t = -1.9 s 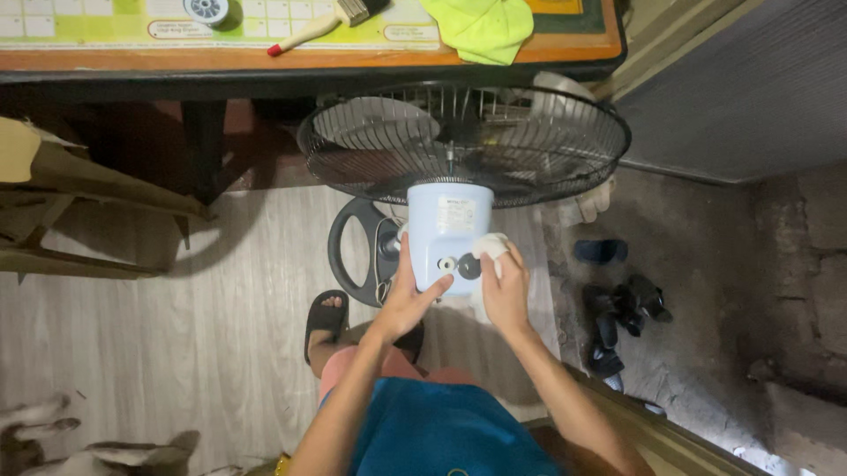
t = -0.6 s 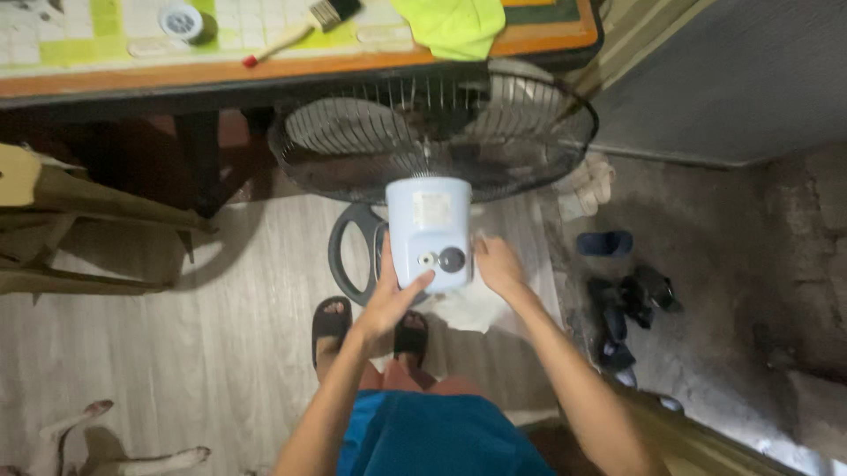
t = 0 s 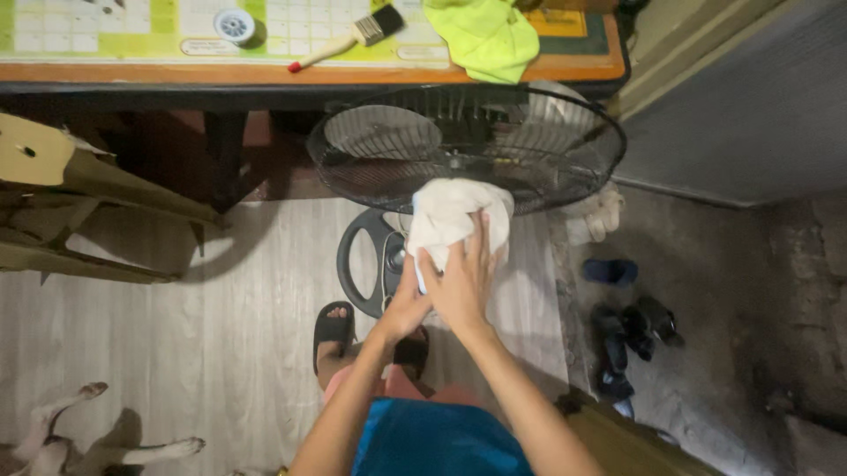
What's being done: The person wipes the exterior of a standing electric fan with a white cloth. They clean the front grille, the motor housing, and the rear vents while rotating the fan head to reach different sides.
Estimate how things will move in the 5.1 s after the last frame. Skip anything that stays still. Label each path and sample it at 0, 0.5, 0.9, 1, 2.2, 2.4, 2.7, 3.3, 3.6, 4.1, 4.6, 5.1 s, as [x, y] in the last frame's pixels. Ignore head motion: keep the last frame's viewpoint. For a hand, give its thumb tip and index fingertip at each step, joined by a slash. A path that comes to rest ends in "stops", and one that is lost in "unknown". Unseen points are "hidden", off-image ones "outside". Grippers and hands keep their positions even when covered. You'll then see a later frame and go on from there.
standing electric fan: [458, 177] [458, 191] [454, 200] [457, 203] [463, 198] [459, 194] [449, 186] [437, 159] [454, 167] [450, 169] [450, 190] [479, 203]
white cloth: [457, 216] [557, 246] [506, 212] [506, 231] [456, 318] [457, 320] [478, 300] [466, 225] [468, 226] [533, 220] [514, 263] [518, 300]
left hand: [449, 286]/[415, 237] [453, 282]/[413, 238] [453, 286]/[411, 241] [452, 290]/[413, 245] [458, 286]/[425, 242] [439, 282]/[428, 238] [372, 127]/[348, 57] [373, 143]/[349, 111] [391, 163]/[366, 132] [380, 145]/[354, 117] [380, 154]/[358, 121] [384, 221]/[377, 196]
right hand: [431, 250]/[457, 215] [530, 265]/[534, 246] [504, 219]/[490, 223] [506, 236]/[483, 230] [479, 280]/[455, 263] [482, 302]/[462, 287] [485, 298]/[489, 295] [411, 256]/[424, 245] [400, 224]/[412, 213] [522, 226]/[531, 225] [515, 256]/[506, 244] [516, 304]/[521, 290]

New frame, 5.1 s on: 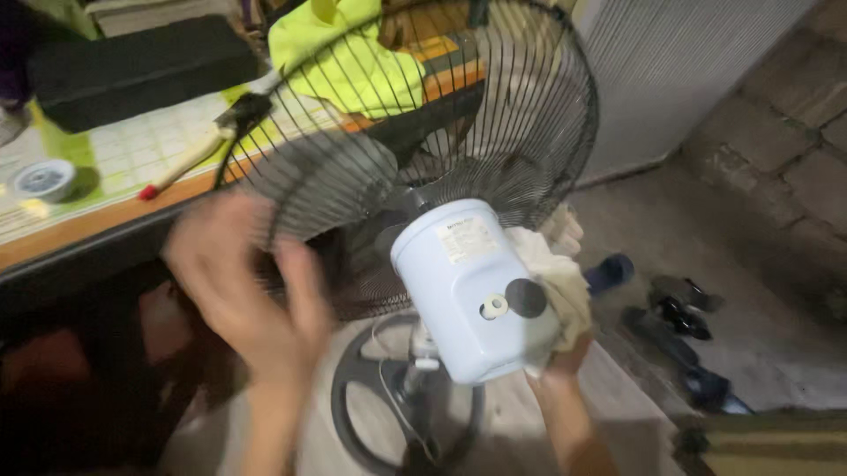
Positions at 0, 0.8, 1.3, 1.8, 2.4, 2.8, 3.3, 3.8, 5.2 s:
standing electric fan: [437, 212] [403, 180] [380, 156] [368, 158] [379, 164] stops
white cloth: [556, 284] [586, 325] [544, 284] [522, 254] [524, 284] [521, 293] [502, 311] [518, 304] [516, 296]
left hand: [320, 229]/[285, 189] [437, 242]/[464, 227] [445, 219]/[461, 208] [437, 220]/[455, 209] [437, 227]/[452, 221] [444, 224]/[454, 216] [440, 222]/[448, 213] [439, 223]/[454, 214] [444, 221]/[456, 210]
right hand: [558, 289]/[549, 272] [533, 297]/[565, 272] [491, 296]/[526, 268] [494, 274]/[506, 254] [497, 277]/[522, 214] [493, 278]/[519, 201] [479, 281]/[520, 206] [500, 271]/[514, 209] [520, 250]/[521, 201]

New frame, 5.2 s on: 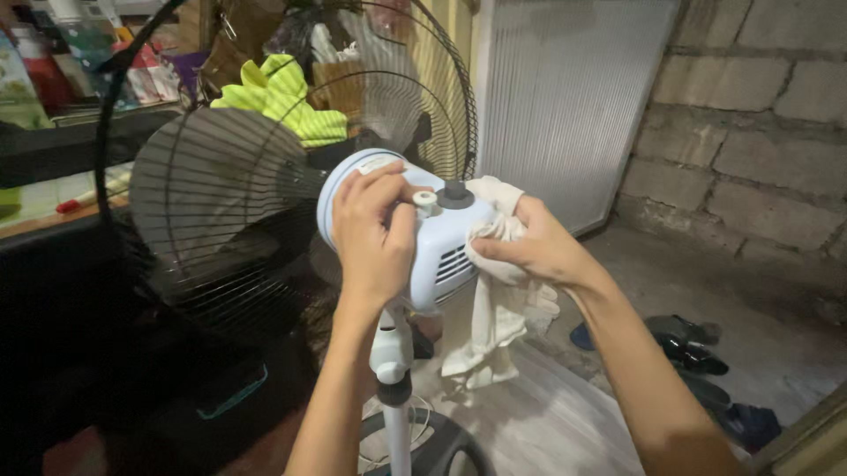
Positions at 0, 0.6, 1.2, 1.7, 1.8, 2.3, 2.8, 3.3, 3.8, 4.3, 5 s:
white cloth: [495, 291] [497, 290] [480, 309] [491, 308] [476, 325] [478, 311] [476, 323] [475, 276] [497, 295] [485, 314] [494, 307]
left hand: [407, 206]/[415, 201] [398, 204]/[407, 199] [384, 205]/[407, 201] [388, 207]/[408, 202] [387, 207]/[405, 201] [385, 204]/[405, 202] [390, 206]/[407, 202] [395, 207]/[408, 207] [398, 209]/[405, 207] [399, 204]/[405, 202] [390, 208]/[407, 202]
right hand: [484, 242]/[473, 205] [479, 241]/[468, 222] [447, 266]/[461, 202] [440, 275]/[447, 193] [432, 275]/[470, 183] [435, 282]/[454, 198] [433, 281]/[463, 185] [455, 278]/[466, 185] [465, 263]/[456, 199] [447, 263]/[457, 189] [477, 253]/[469, 218]

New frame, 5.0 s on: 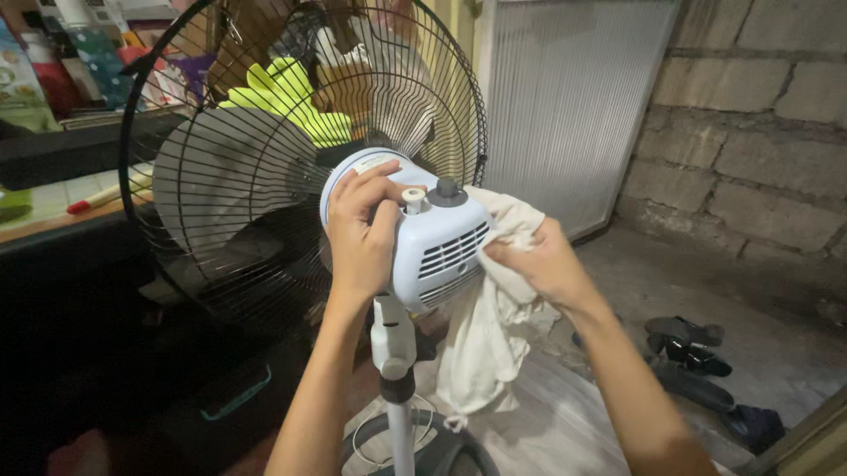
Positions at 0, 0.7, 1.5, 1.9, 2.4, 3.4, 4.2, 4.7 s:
white cloth: [495, 304] [497, 304] [461, 270] [497, 293] [479, 316] [479, 326] [454, 347] [507, 260]
right hand: [478, 250]/[470, 216] [493, 225]/[482, 208] [417, 285]/[479, 187] [493, 213]/[478, 193] [471, 266]/[478, 215] [475, 264]/[472, 217] [487, 276]/[479, 261] [479, 271]/[483, 189]

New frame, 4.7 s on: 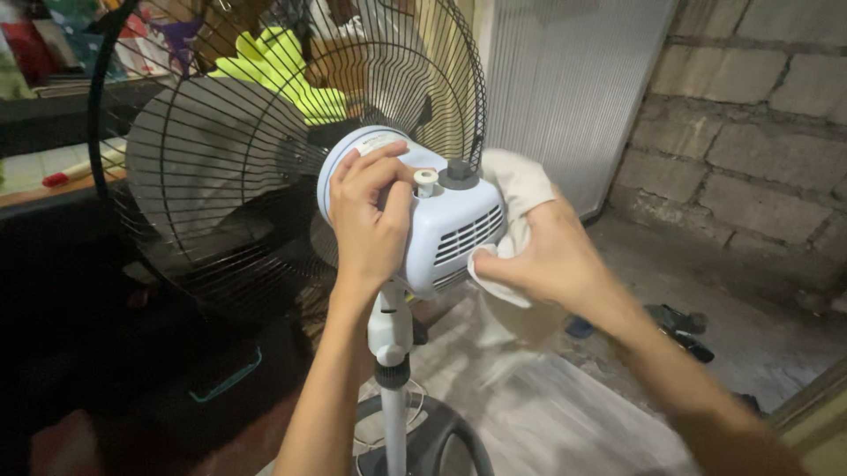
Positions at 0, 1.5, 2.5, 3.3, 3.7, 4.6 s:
standing electric fan: [348, 149] [369, 155] [365, 151] [364, 148] [355, 147] [347, 154]
white cloth: [510, 245] [508, 359] [513, 295] [495, 300] [474, 305] [484, 316]
right hand: [480, 255]/[487, 170] [572, 305]/[506, 265] [489, 308]/[521, 273] [487, 301]/[496, 281] [478, 302]/[490, 278] [477, 298]/[489, 273]

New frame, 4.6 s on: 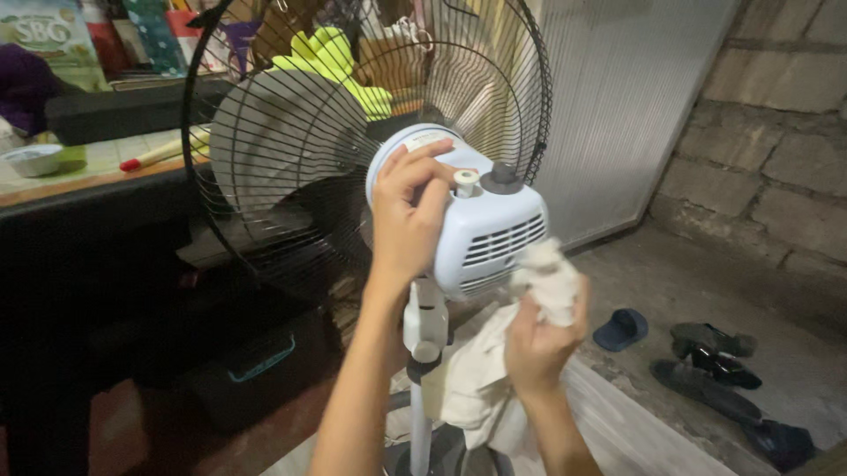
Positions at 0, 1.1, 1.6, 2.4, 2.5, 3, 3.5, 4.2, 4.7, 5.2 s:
white cloth: [523, 315] [469, 332] [509, 319] [536, 300] [527, 301] [527, 314] [516, 308] [491, 323] [507, 314] [484, 332]
right hand: [516, 296]/[530, 272] [481, 335]/[494, 305] [495, 316]/[501, 296] [531, 285]/[537, 264] [530, 290]/[535, 268] [538, 283]/[536, 272] [515, 301]/[519, 281] [493, 319]/[493, 299] [485, 322]/[482, 307] [481, 333]/[483, 308]

